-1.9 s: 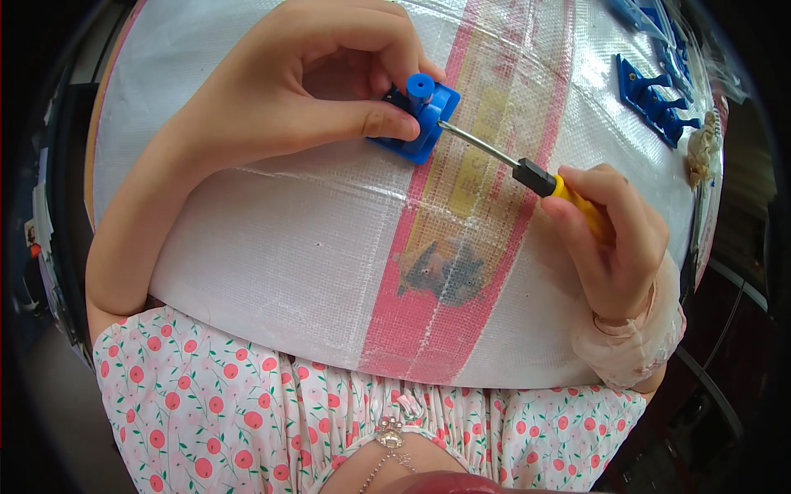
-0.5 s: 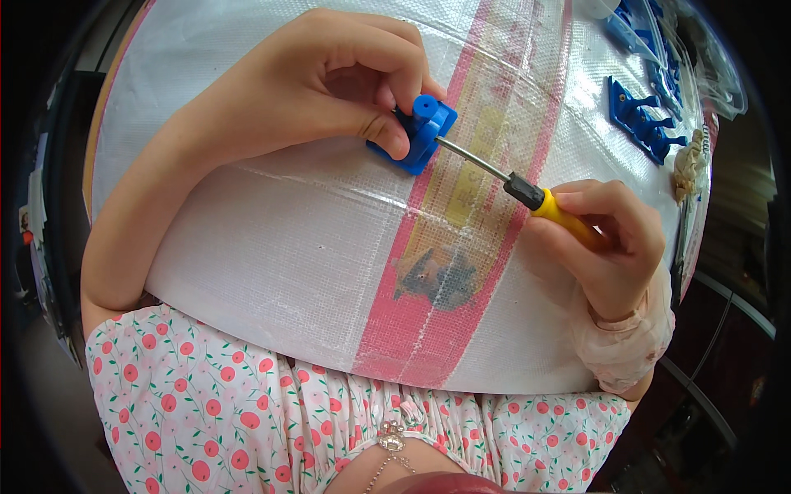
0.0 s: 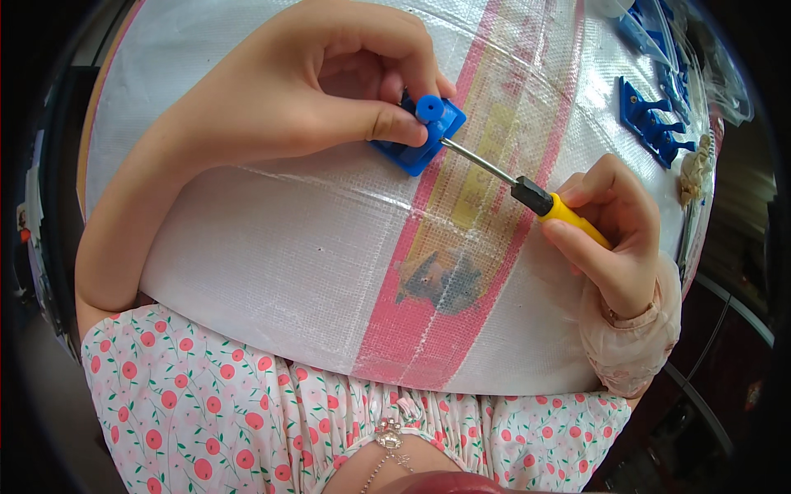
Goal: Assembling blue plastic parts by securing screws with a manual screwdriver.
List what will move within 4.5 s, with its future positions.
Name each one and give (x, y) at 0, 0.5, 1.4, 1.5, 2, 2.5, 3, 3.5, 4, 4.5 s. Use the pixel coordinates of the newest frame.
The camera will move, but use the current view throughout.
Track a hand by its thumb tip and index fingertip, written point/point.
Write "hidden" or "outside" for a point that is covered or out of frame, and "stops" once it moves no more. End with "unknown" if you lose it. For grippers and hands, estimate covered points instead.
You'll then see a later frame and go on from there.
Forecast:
yellow and black screwdriver: (533, 195) (534, 202) (564, 172) (561, 176) (558, 180) (567, 176) (562, 183) (568, 180) (703, 125) (662, 80)
blue plastic bracket with pivot stem: (423, 133) (428, 131) (418, 123) (422, 134) (420, 132) (423, 130) (422, 135) (426, 131) (412, 105) (415, 100)
left hand: (398, 149)/(412, 125) (410, 154)/(440, 123) (394, 138)/(445, 106) (394, 140)/(454, 103) (410, 150)/(462, 109) (412, 146)/(440, 111) (404, 151)/(431, 120) (402, 157)/(435, 110) (380, 117)/(414, 85) (375, 109)/(419, 85)
right hand: (544, 231)/(572, 211) (539, 238)/(566, 210) (565, 219)/(588, 188) (563, 214)/(586, 186) (561, 220)/(585, 186) (565, 218)/(588, 180) (561, 229)/(585, 184) (565, 228)/(590, 182) (652, 127)/(683, 122) (640, 107)/(662, 94)

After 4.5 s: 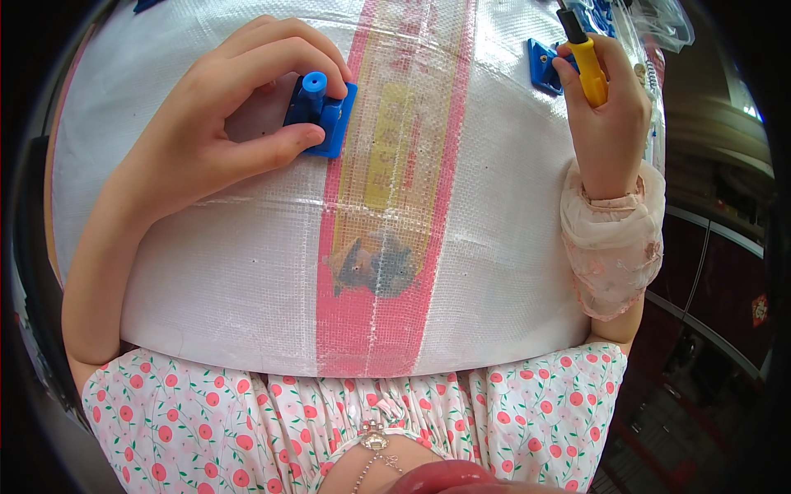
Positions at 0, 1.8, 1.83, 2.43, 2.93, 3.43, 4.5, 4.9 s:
yellow and black screwdriver: (572, 27) (567, 17) (566, 18) (548, 33) (530, 37) (518, 33) (507, 35) (509, 36)
blue plastic bracket with pivot stem: (320, 115) (316, 81) (315, 81) (313, 49) (329, 84) stops
second blue plastic bracket with pivot stem: (545, 64) (533, 64) (531, 64) (482, 69) (458, 103) (456, 109) stops
left hand: (288, 132)/(319, 101) (298, 127)/(333, 49) (291, 131)/(329, 47) (287, 71)/outside (296, 102)/outside (289, 104)/(344, 6) (286, 112)/(347, 14) (294, 105)/(345, 13)
right hand: (556, 61)/(575, 41) (549, 55)/(554, 36) (546, 55)/(552, 36) (507, 59)/(512, 34) (491, 83)/(482, 47) (492, 79)/(474, 46) (494, 83)/(462, 59) (496, 85)/(463, 60)

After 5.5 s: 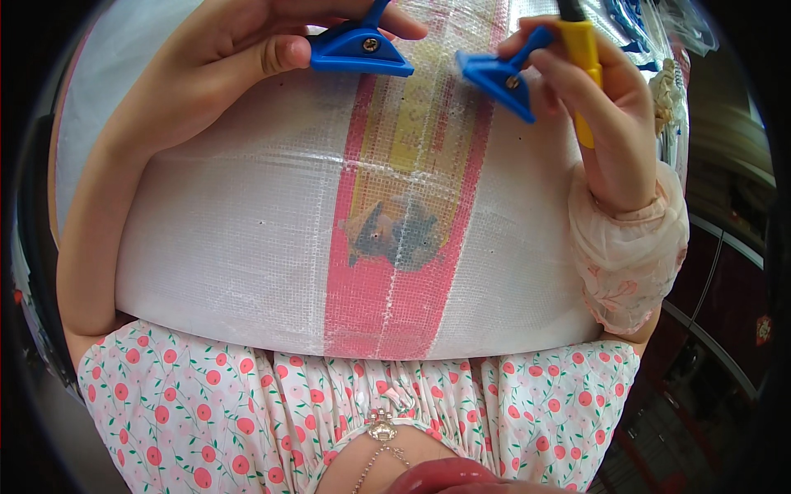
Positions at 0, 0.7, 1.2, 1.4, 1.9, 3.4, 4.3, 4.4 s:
yellow and black screwdriver: (572, 15) (598, 11) (601, 9) (596, 15) (596, 13) (508, 128) stops
blue plastic bracket with pivot stem: (360, 48) (367, 62) (363, 65) (363, 76) (369, 80) (363, 93) (367, 94) (359, 95)
second blue plastic bracket with pivot stem: (499, 80) (568, 29) (571, 33) (564, 37) stops
left hand: (324, 52)/outside (333, 99)/outside (321, 102)/(350, 8) (338, 123)/(391, 16) (346, 146)/(421, 25) (343, 145)/(371, 73) (361, 131)/(390, 70) (362, 126)/(386, 72)
right hand: (555, 57)/(524, 26) (597, 47)/(606, 19) (600, 41)/(608, 14) (594, 39)/(602, 17) (605, 46)/(609, 19) (525, 155)/(527, 117) stops

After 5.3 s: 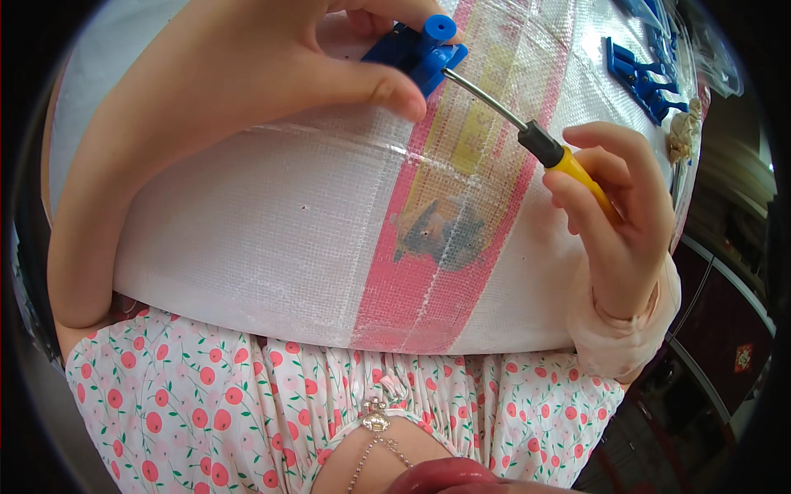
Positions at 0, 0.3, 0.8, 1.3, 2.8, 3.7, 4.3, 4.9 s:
yellow and black screwdriver: (541, 144) (561, 138) (553, 134) (528, 138) (537, 137) (523, 124) (528, 133) (533, 130)
blue plastic bracket with pivot stem: (420, 58) (434, 45) (424, 28) (416, 44) (376, 89) (392, 60) (385, 41) (388, 38)
left hand: (401, 108)/(450, 50) (453, 85)/(499, 26) (409, 60)/(471, 7) (402, 89)/(449, 30) (381, 168)/(397, 47) (357, 121)/(377, 36) (370, 121)/(396, 38) (374, 116)/(400, 33)
right hand: (547, 181)/(563, 133) (583, 164)/(557, 137) (572, 185)/(577, 135) (535, 187)/(543, 142) (558, 173)/(549, 129) (549, 161)/(551, 114) (536, 170)/(558, 116) (542, 164)/(529, 123)

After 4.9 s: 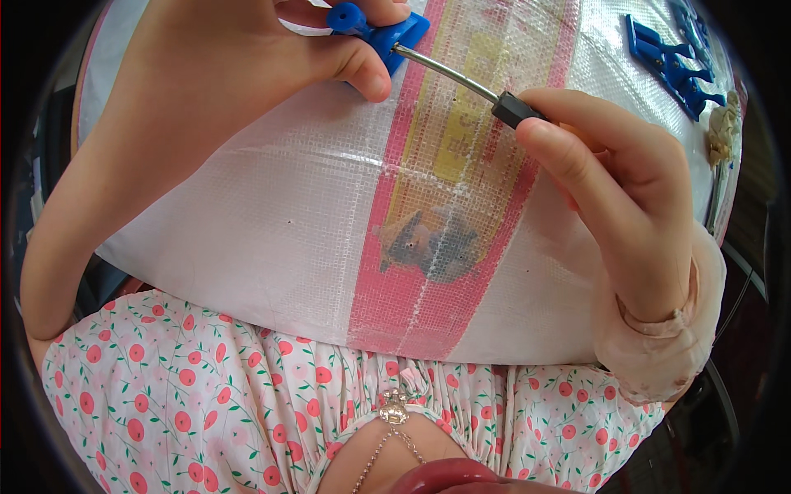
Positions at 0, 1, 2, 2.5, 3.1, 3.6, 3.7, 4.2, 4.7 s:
yellow and black screwdriver: (517, 112) (511, 123) (494, 123) (502, 126) (505, 130) (492, 142) (528, 117) (522, 30) (522, 49)
blue plastic bracket with pivot stem: (381, 41) (359, 45) (346, 53) (351, 57) (343, 54) (342, 67) (341, 60) (348, 60) (356, 70)
left hand: (372, 108)/(391, 37) (339, 122)/(358, 46) (338, 113)/(357, 42) (340, 119)/(359, 45) (349, 115)/(355, 41) (339, 89)/(364, 35) (326, 73)/(353, 31) (345, 78)/(358, 45) (346, 83)/(364, 53)
right hand: (526, 141)/(513, 108) (554, 118)/(510, 117) (524, 169)/(498, 97) (542, 166)/(496, 104) (542, 149)/(492, 106) (516, 151)/(478, 135) (537, 155)/(508, 129) (482, 96)/(460, 72) (481, 111)/(464, 84)

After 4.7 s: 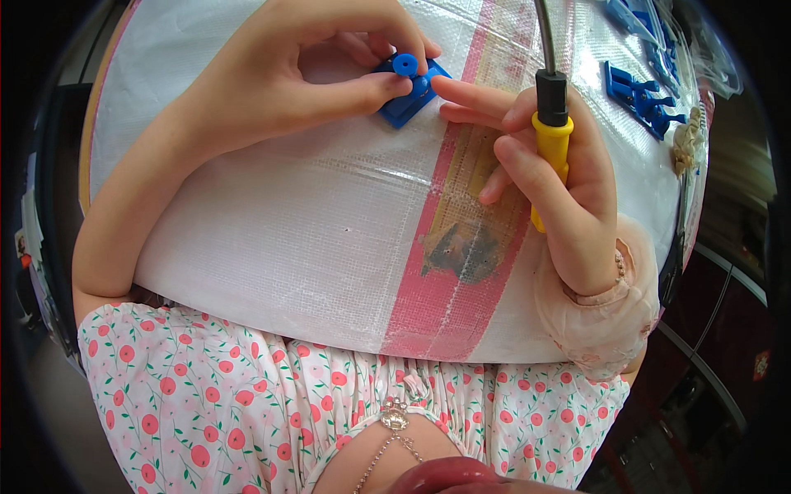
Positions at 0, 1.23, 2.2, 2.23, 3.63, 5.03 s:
yellow and black screwdriver: (551, 99) (511, 83) (532, 123) (531, 123) (524, 161) (541, 163)
blue plastic bracket with pivot stem: (409, 89) (403, 94) (388, 64) (387, 65) (381, 75) (390, 83)
left hand: (399, 99)/(420, 76) (373, 104)/(397, 72) (343, 88)/(440, 9) (339, 88)/(437, 12) (346, 75)/(372, 27) (345, 84)/(386, 35)
right hand: (513, 141)/(505, 119) (548, 142)/(496, 89) (569, 129)/(529, 96) (567, 130)/(525, 95) (548, 220)/(503, 123) (565, 265)/(511, 140)

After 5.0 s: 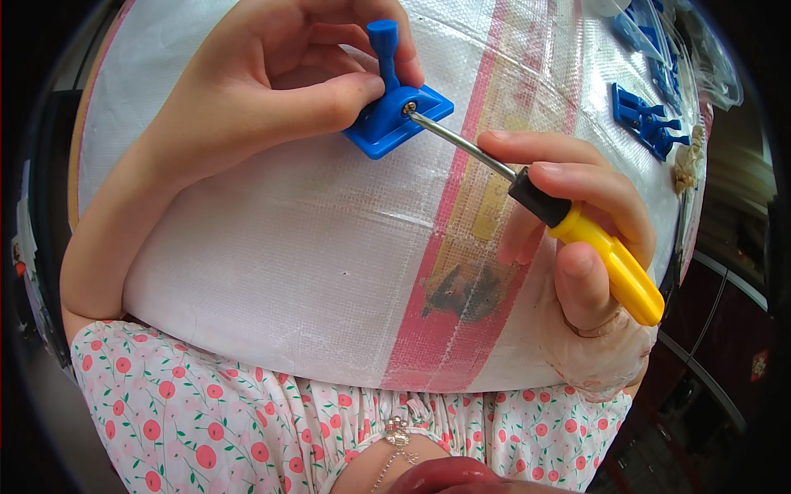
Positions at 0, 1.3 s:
blue plastic bracket with pivot stem: (395, 112) (411, 124)
left hand: (352, 113)/(391, 63) (385, 144)/(392, 100)
right hand: (558, 300)/(512, 173) (587, 221)/(513, 147)

